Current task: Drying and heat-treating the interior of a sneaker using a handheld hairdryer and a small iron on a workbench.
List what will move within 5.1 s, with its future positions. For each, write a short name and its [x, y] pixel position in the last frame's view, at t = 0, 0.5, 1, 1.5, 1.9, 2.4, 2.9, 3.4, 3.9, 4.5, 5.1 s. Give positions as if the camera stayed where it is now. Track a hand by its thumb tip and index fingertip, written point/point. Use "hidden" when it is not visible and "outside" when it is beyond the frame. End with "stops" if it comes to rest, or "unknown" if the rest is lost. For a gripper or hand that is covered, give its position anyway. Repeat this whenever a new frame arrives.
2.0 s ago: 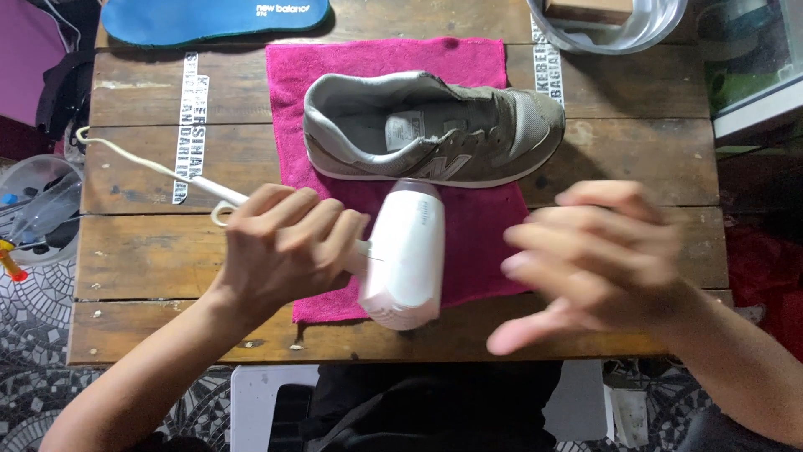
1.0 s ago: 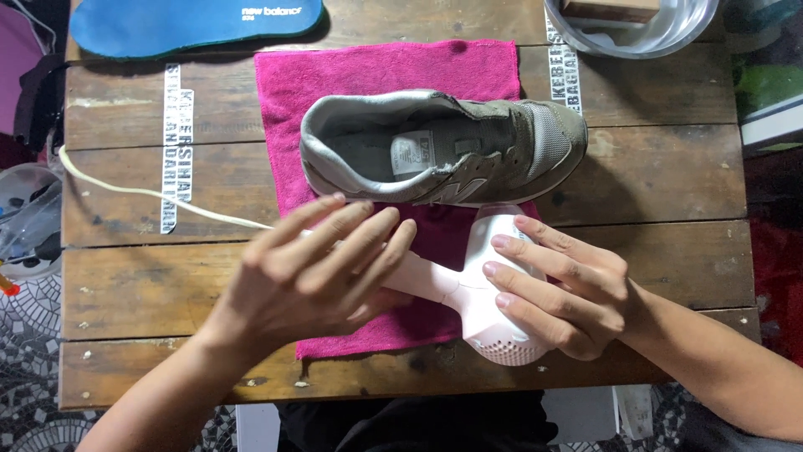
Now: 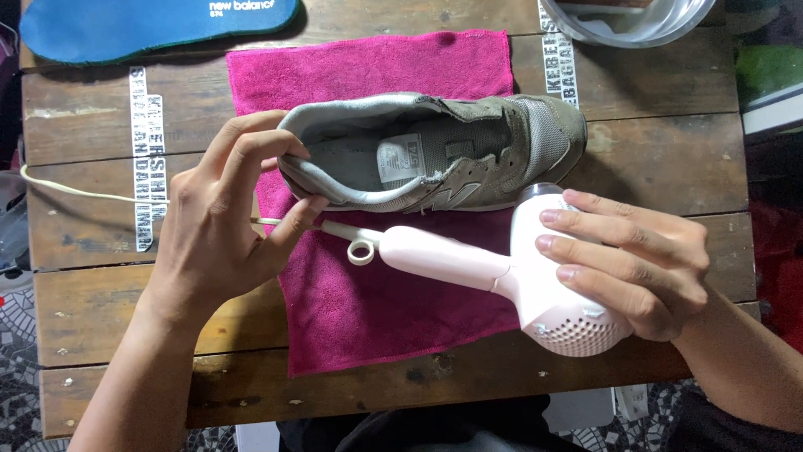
white and pink hairdryer: [540, 274] [558, 267] [502, 309] [450, 310] [442, 306] [438, 305] [381, 301] [327, 294] [285, 332] [293, 364] [308, 328]
gray New Balance sneaker: [430, 153] [430, 154] [429, 154] [428, 160] [428, 160] [428, 160] [428, 160] [428, 160] [424, 162] [435, 165] [415, 181]
left hand: [321, 194]/[292, 146] [320, 190]/[290, 144] [320, 199]/[300, 145] [369, 262]/[365, 281] [373, 267]/[344, 311] [401, 265]/[340, 309] [333, 259]/[279, 277] [251, 259]/[202, 278] [223, 288]/[159, 308] [265, 311]/[191, 308] [254, 278]/[208, 284]
right hand: [575, 298]/[569, 273] [593, 284]/[591, 260] [539, 331]/[527, 323] [470, 346]/[465, 333] [467, 336]/[459, 338] [469, 335]/[456, 339] [483, 259]/[512, 220] [433, 220]/[415, 170] [451, 209]/[438, 216] [508, 182]/[506, 189] [411, 339]/[418, 262]

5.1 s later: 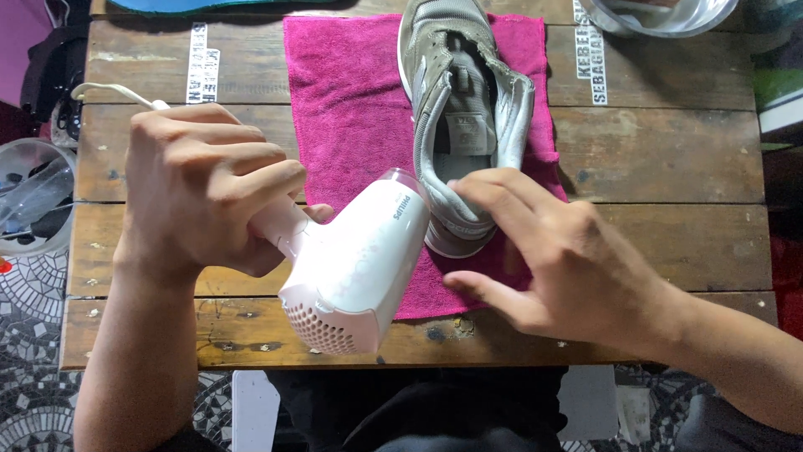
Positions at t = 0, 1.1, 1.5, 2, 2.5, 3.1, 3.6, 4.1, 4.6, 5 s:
white and pink hairdryer: [349, 256] [378, 245] [389, 234] [400, 233] [402, 223] [399, 206] [412, 215] [422, 217] stops
gray New Balance sneaker: [464, 121] [430, 93] stops
left hand: [305, 199]/[261, 201] [356, 197]/[299, 199] [370, 186]/[308, 198] [377, 187]/[311, 201] [380, 174]/[312, 201] [362, 156]/[300, 191] [378, 168]/[320, 201] [395, 173]/[335, 201] stops
right hand: [449, 272]/[463, 194] [535, 132]/[560, 106] [740, 61]/[666, 49] [694, 46]/[650, 84] [662, 109]/[646, 109] [636, 133]/[616, 132] [621, 133]/[601, 131] [624, 132]/[597, 132] stops

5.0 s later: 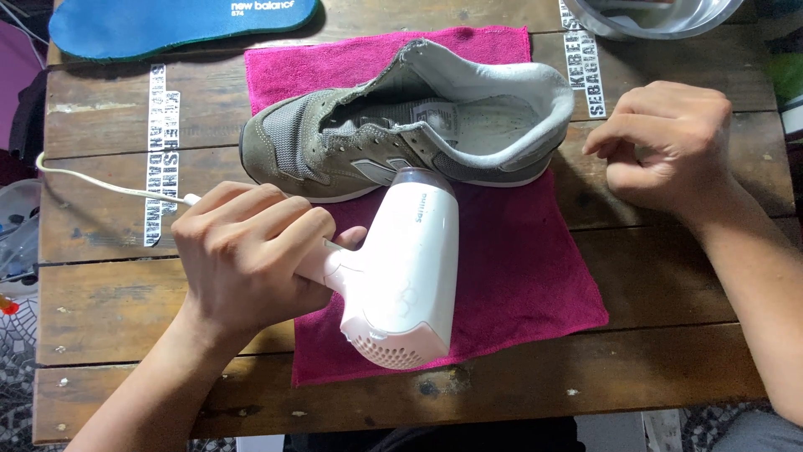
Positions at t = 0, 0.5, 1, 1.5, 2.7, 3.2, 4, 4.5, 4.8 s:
white and pink hairdryer: [394, 269] [391, 267] [396, 271] [409, 278] [453, 284] [472, 288] [527, 264] stops
left hand: [361, 225]/[301, 254] [358, 223]/[301, 254] [364, 225]/[310, 253] [373, 232]/[320, 257] [422, 242]/[375, 260] [421, 248]/[396, 255] [425, 263]/[410, 222] [418, 259]/[413, 220] [415, 248]/[423, 218]
right hand: [621, 149]/[590, 151] [620, 150]/[591, 150] [621, 148]/[591, 150] [620, 146]/[589, 151] [489, 373]/[475, 375] [474, 356]/[481, 364] [526, 330]/[532, 328] [527, 322]/[537, 333] [527, 324]/[540, 332]

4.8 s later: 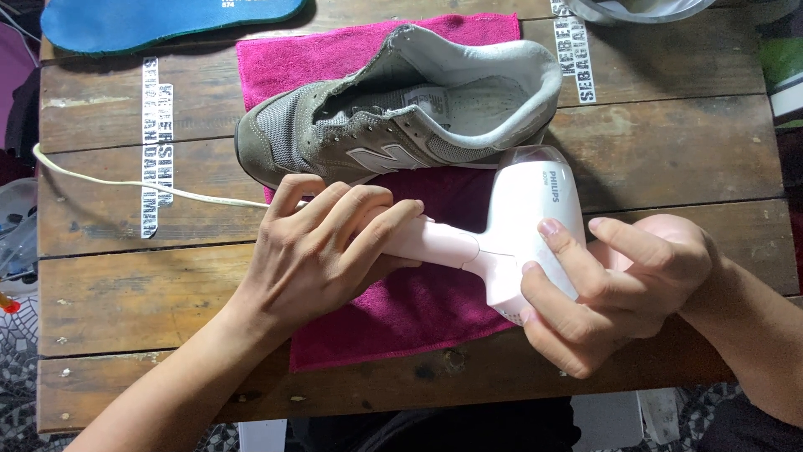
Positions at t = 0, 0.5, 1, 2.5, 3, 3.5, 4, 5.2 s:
left hand: [408, 232]/[416, 203] [410, 236]/[415, 204] [410, 235]/[417, 204] [410, 232]/[430, 211] [411, 236]/[429, 217] [417, 243]/[428, 220] [413, 231]/[434, 211] [397, 227]/[429, 208]
right hand: [519, 304]/[530, 311] [523, 303]/[531, 315] [516, 301]/[529, 312] [543, 300]/[549, 307] [550, 299]/[550, 310] [545, 298]/[549, 311] [548, 300]/[557, 308] [543, 294]/[548, 306]

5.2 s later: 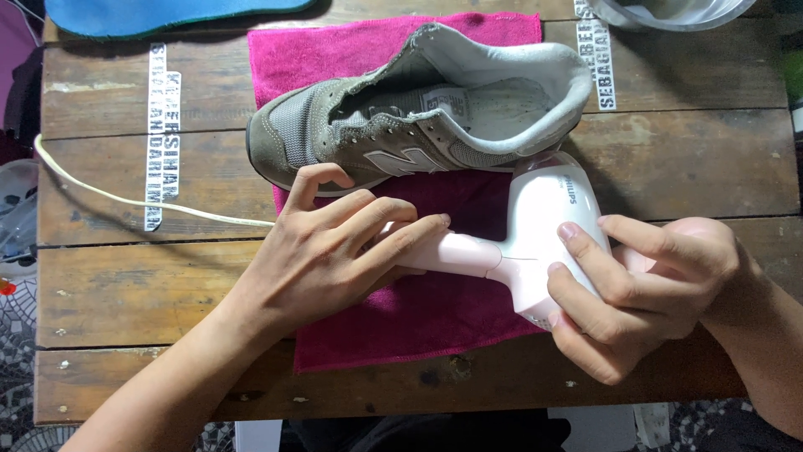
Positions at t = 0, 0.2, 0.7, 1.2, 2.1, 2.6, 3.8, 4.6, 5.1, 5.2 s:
white and pink hairdryer: [537, 249] [534, 249] [516, 249] [507, 260] [481, 272] [448, 261] [325, 261] [258, 250] [209, 243] [206, 233]
left hand: [409, 232]/[443, 214] [407, 236]/[439, 217] [407, 250]/[422, 223] [399, 275]/[412, 237] [430, 263]/[419, 255] [412, 263]/[371, 251] [297, 280]/[254, 226] [180, 214]/[183, 236] [139, 206]/[135, 230] [134, 202]/[135, 222]
right hand: [556, 307]/[562, 319] [552, 312]/[557, 321] [538, 314]/[541, 321] [525, 311]/[528, 327] [488, 321]/[493, 334] [511, 315]/[533, 300] [587, 163]/[622, 131] [593, 147]/[630, 110] [590, 149]/[625, 114] [589, 150]/[624, 113]

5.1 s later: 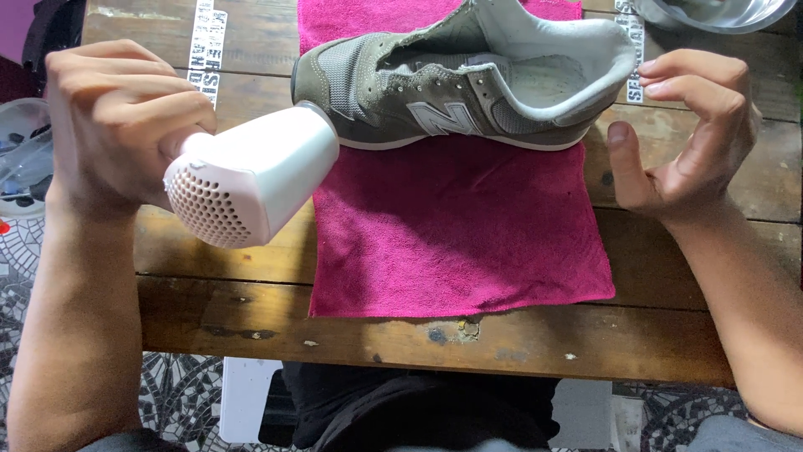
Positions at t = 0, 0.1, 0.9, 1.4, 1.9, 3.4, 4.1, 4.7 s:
white and pink hairdryer: [245, 171] [240, 164] [202, 119] [216, 129] [219, 132] [351, 199] [368, 207] [375, 205]
left hand: [189, 118]/[175, 149] [179, 119]/[174, 143] [174, 108]/[142, 111] [177, 116]/[159, 115] [176, 113]/[164, 116] [266, 152]/[263, 182] [280, 164]/[283, 191] [277, 146]/[292, 187]
right hand: [620, 123]/[658, 92] [619, 123]/[657, 92] [614, 123]/[653, 90] [608, 120]/[647, 83] [606, 115]/[647, 81] [612, 112]/[651, 75] [620, 109]/[651, 80] [622, 109]/[642, 98]

